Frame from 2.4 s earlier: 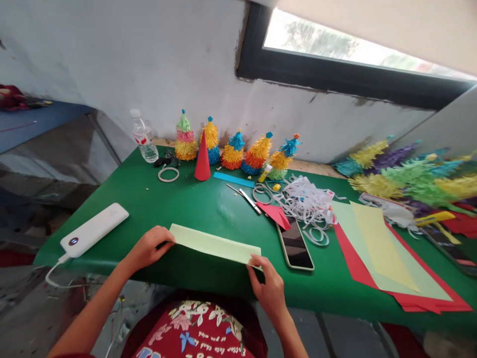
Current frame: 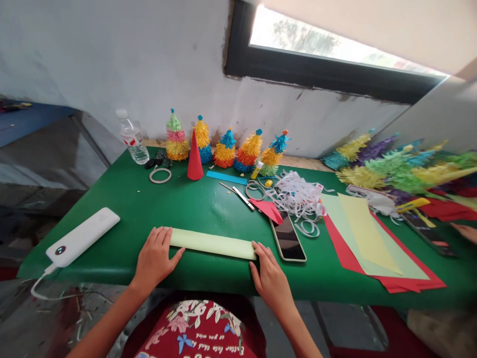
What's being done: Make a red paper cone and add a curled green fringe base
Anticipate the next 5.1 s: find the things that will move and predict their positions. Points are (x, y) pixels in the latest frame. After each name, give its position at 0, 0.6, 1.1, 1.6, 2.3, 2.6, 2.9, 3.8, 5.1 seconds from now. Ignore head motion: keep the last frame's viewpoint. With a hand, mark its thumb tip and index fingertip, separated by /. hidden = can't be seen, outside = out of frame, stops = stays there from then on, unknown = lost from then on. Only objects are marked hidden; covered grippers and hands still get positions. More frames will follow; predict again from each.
thin white tape roll: (255, 191) (255, 191) (265, 179) (220, 233) (217, 240) (212, 242) (203, 244) (199, 234) (200, 231)
left hand: (183, 247)/(176, 227) (179, 246)/(168, 225) (177, 245)/(168, 225) (210, 251)/(211, 231) (205, 255)/(203, 256) (197, 254)/(194, 258) (179, 252)/(182, 254) (164, 236)/(164, 241) (165, 235)/(163, 241)
right hand: (252, 262)/(251, 243) (255, 197)/(255, 200) (262, 185)/(260, 185) (228, 249)/(224, 249) (211, 264)/(204, 257) (204, 262)/(198, 259) (195, 259)/(194, 256) (194, 244)/(183, 240) (195, 243)/(183, 237)

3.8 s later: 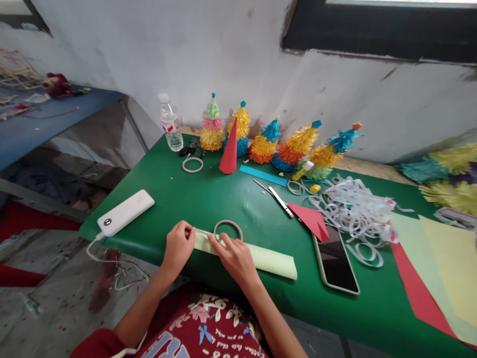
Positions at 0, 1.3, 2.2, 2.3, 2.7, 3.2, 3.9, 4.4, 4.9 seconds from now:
thin white tape roll: (228, 235) (229, 232) (233, 234) (240, 236) (251, 237) (250, 235) (283, 250) stops
left hand: (191, 228)/(191, 232) (193, 227)/(190, 233) (212, 255)/(208, 233) (217, 257)/(209, 232) (224, 263)/(213, 231) (223, 258)/(215, 232) (242, 276)/(238, 241) (241, 273)/(237, 241) (253, 271)/(251, 242)
right hand: (221, 243)/(210, 236) (222, 241)/(210, 233) (224, 243)/(220, 237) (229, 241)/(231, 242) (237, 239)/(240, 250) (238, 240)/(240, 251) (267, 251)/(268, 252) (267, 248)/(269, 260) (267, 249)/(267, 258)

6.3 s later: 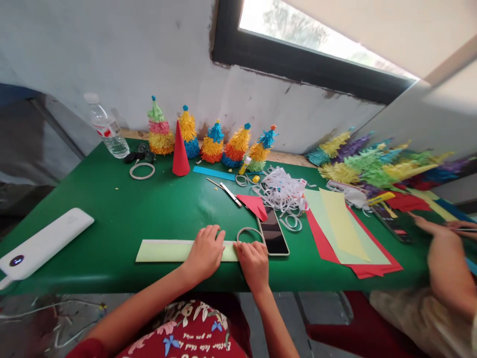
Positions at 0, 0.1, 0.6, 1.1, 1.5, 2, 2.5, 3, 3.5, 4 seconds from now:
folded light green paper strip: (194, 251) (194, 251) (176, 249) (167, 231) (162, 215) (163, 215) (164, 213) (170, 215) (171, 218) (169, 220)
thin white tape roll: (250, 239) (250, 239) (239, 239) (234, 211) (221, 197) (222, 197) (224, 199) (226, 198) (252, 183) (254, 188)
left hand: (223, 246)/(224, 235) (228, 244)/(228, 240) (217, 242)/(216, 249) (219, 220)/(214, 225) (208, 201)/(210, 203) (207, 204)/(211, 204) (209, 200)/(209, 205) (212, 201)/(211, 207) (218, 208)/(215, 214) (217, 208)/(211, 213)
right hand: (236, 243)/(239, 251) (236, 243)/(239, 250) (229, 245)/(227, 242) (220, 219)/(221, 218) (213, 202)/(211, 198) (212, 203)/(212, 201) (212, 204)/(211, 201) (223, 201)/(219, 199) (248, 180)/(247, 183) (231, 193)/(232, 194)

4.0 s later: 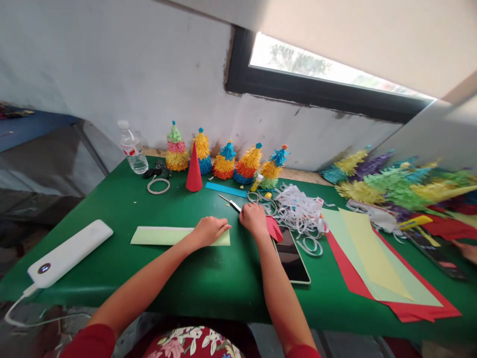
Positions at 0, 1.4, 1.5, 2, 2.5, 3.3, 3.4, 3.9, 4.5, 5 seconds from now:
folded light green paper strip: (181, 236) (207, 214) (203, 221) (185, 250) (185, 252) (183, 255) (183, 256) (183, 241) stops
slim silver craft knife: (239, 211) (259, 203) (252, 206) (251, 221) (243, 232) (243, 225) (241, 223) (235, 211) (232, 216) (232, 216)
left hand: (229, 225)/(223, 230) (181, 208)/(175, 215) (177, 216)/(168, 224) (153, 253)/(148, 257) (223, 249)/(226, 231) (223, 247)/(228, 230) (220, 240)/(228, 227) (215, 224)/(222, 216) stops
right hand: (243, 210)/(244, 211) (250, 202)/(250, 208) (246, 206)/(247, 212) (248, 218)/(243, 218) (243, 239)/(238, 232) (239, 229)/(238, 225) (233, 223)/(237, 227) (224, 207)/(231, 218) (222, 211)/(229, 222) (223, 211)/(229, 221)

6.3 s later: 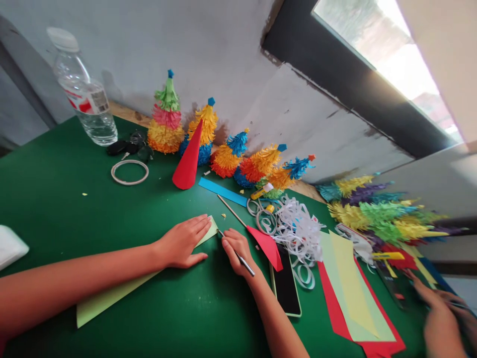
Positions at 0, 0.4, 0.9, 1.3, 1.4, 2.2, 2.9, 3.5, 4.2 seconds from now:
folded light green paper strip: (154, 266) (155, 264) (154, 264) (154, 264) (154, 264) (155, 263) (156, 235) stops
slim silver craft knife: (236, 253) (238, 257) (236, 259) (243, 260) (245, 251) (228, 241) (235, 234) (226, 234) (224, 236)
left hand: (205, 255)/(213, 224) (205, 254)/(213, 224) (206, 254)/(214, 225) (205, 252)/(214, 229) (204, 250)/(214, 228) (202, 243)/(211, 231) (200, 232)/(210, 224) stops
right hand: (223, 240)/(229, 254) (224, 242)/(230, 258) (223, 245)/(227, 260) (230, 243)/(235, 258) (231, 237)/(235, 248) (226, 232)/(223, 238) (228, 218)/(227, 234) (215, 222)/(218, 235) (212, 223)/(215, 236)

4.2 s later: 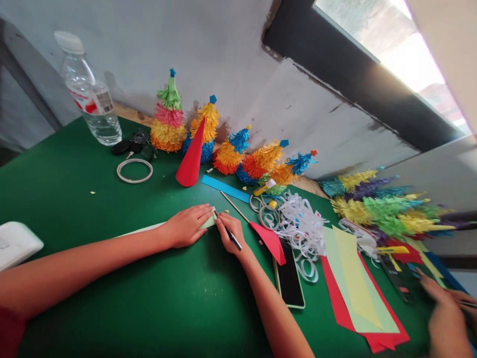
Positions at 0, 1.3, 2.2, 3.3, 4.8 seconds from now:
slim silver craft knife: (228, 232) (233, 248) (233, 224) (232, 227) (232, 246)
right hand: (216, 219)/(219, 232) (221, 234)/(228, 248) (219, 211)/(224, 223) (221, 214)/(224, 228) (217, 230)/(225, 247)

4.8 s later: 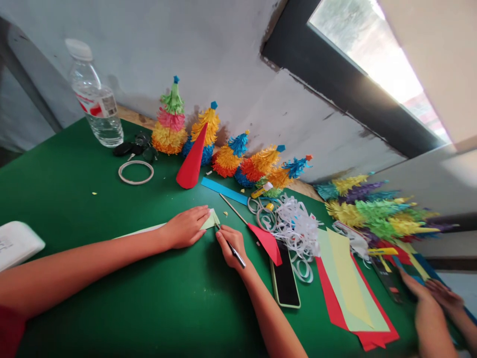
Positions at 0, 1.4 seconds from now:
slim silver craft knife: (231, 247) (231, 223)
right hand: (217, 231)/(224, 247) (219, 219)/(224, 224)

